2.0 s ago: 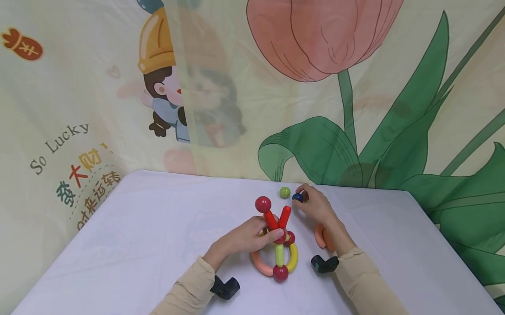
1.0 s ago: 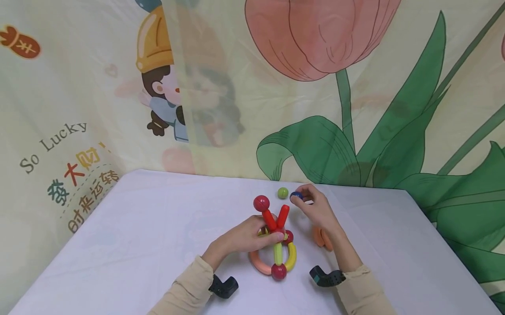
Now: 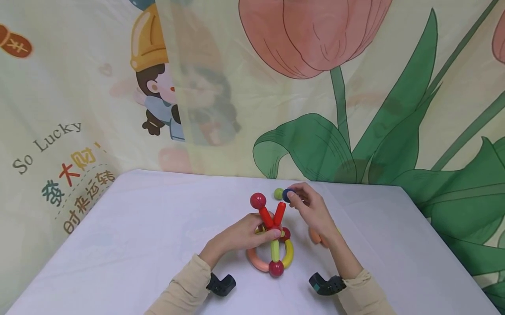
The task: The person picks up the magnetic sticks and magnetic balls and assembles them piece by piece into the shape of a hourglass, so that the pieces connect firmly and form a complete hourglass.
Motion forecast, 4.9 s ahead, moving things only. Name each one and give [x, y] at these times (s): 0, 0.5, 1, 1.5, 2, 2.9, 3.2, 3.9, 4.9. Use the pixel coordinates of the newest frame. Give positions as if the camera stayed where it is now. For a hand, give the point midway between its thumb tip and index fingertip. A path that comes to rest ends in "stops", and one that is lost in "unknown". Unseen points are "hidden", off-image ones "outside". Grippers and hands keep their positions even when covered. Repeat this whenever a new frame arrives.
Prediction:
pink curved magnetic stick: [313, 236] [313, 236] [313, 236] [313, 236] [313, 236] [313, 236] [313, 236] [313, 236] [306, 228]
right hand: [287, 193] [286, 192] [284, 193] [282, 194] [283, 195] [291, 194] [294, 198] [298, 208] [303, 227]

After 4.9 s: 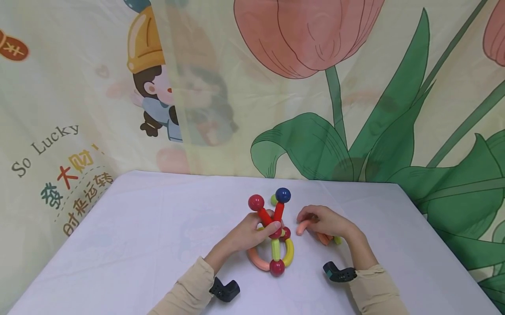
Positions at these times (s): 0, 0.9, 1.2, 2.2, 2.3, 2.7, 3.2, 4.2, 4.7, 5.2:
pink curved magnetic stick: [303, 226] [298, 210] [300, 204] [295, 184] [294, 183] [288, 178] [277, 174] [262, 188] [265, 194] [263, 193]
right hand: [301, 225] [292, 211] [293, 203] [294, 180] [293, 179] [287, 175] [279, 172] [263, 190] [265, 195] [264, 188]

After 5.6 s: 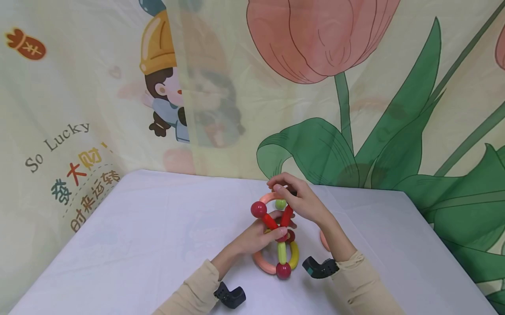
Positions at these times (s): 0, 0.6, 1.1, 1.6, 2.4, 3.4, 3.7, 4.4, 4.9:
magnetic stick-and-ball hourglass structure: [279, 242] [277, 239] [275, 235] stops
pink curved magnetic stick: [271, 196] [269, 193] [266, 191] stops
light green straight magnetic stick: hidden [340, 242] [340, 242] [340, 242] [344, 244] [335, 235] [329, 231] [314, 222] [306, 217]
left hand: [290, 227] [288, 226] [285, 220] [278, 220] [276, 219] [276, 220] [276, 219] [274, 220] [278, 226]
right hand: [270, 189] [293, 190] [308, 205] [324, 217] [337, 243] [331, 232] [326, 227] [314, 220] [306, 215]

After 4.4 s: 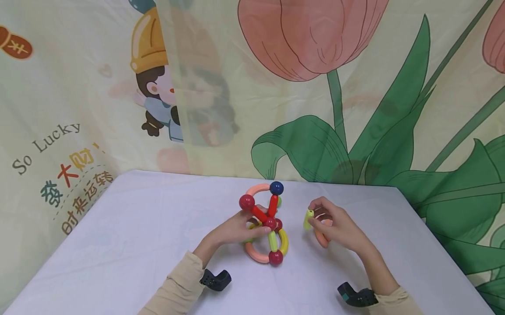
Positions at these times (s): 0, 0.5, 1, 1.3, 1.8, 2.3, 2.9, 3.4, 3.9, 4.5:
light green straight magnetic stick: [309, 220] [300, 214] [291, 211] [285, 212] [276, 214] stops
left hand: [269, 218] [273, 224] [275, 228] stops
right hand: [308, 217] [301, 212] [293, 211] [287, 212] [278, 214] [278, 215] [286, 207] [290, 206] [284, 203] [273, 206]

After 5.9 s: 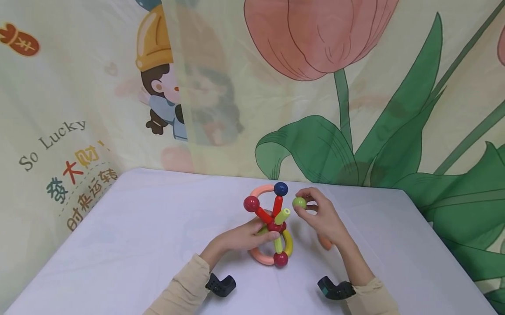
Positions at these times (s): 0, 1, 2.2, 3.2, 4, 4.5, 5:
right hand: [294, 203] [298, 200] [290, 209] [301, 201] [306, 208] [309, 219] [317, 234]

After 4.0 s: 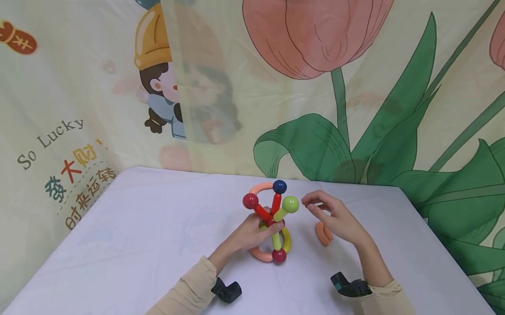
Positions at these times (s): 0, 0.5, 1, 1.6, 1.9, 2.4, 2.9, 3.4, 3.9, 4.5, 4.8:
pink curved magnetic stick: [320, 234] [320, 234] [322, 234] [321, 232] [323, 233] [318, 229] [314, 218] [307, 207] [300, 202] [295, 199] [296, 198]
right hand: [304, 205] [307, 216] [315, 231] [311, 230] [313, 232] [308, 227] [306, 215] [301, 202] [294, 198] [291, 196] [294, 193]

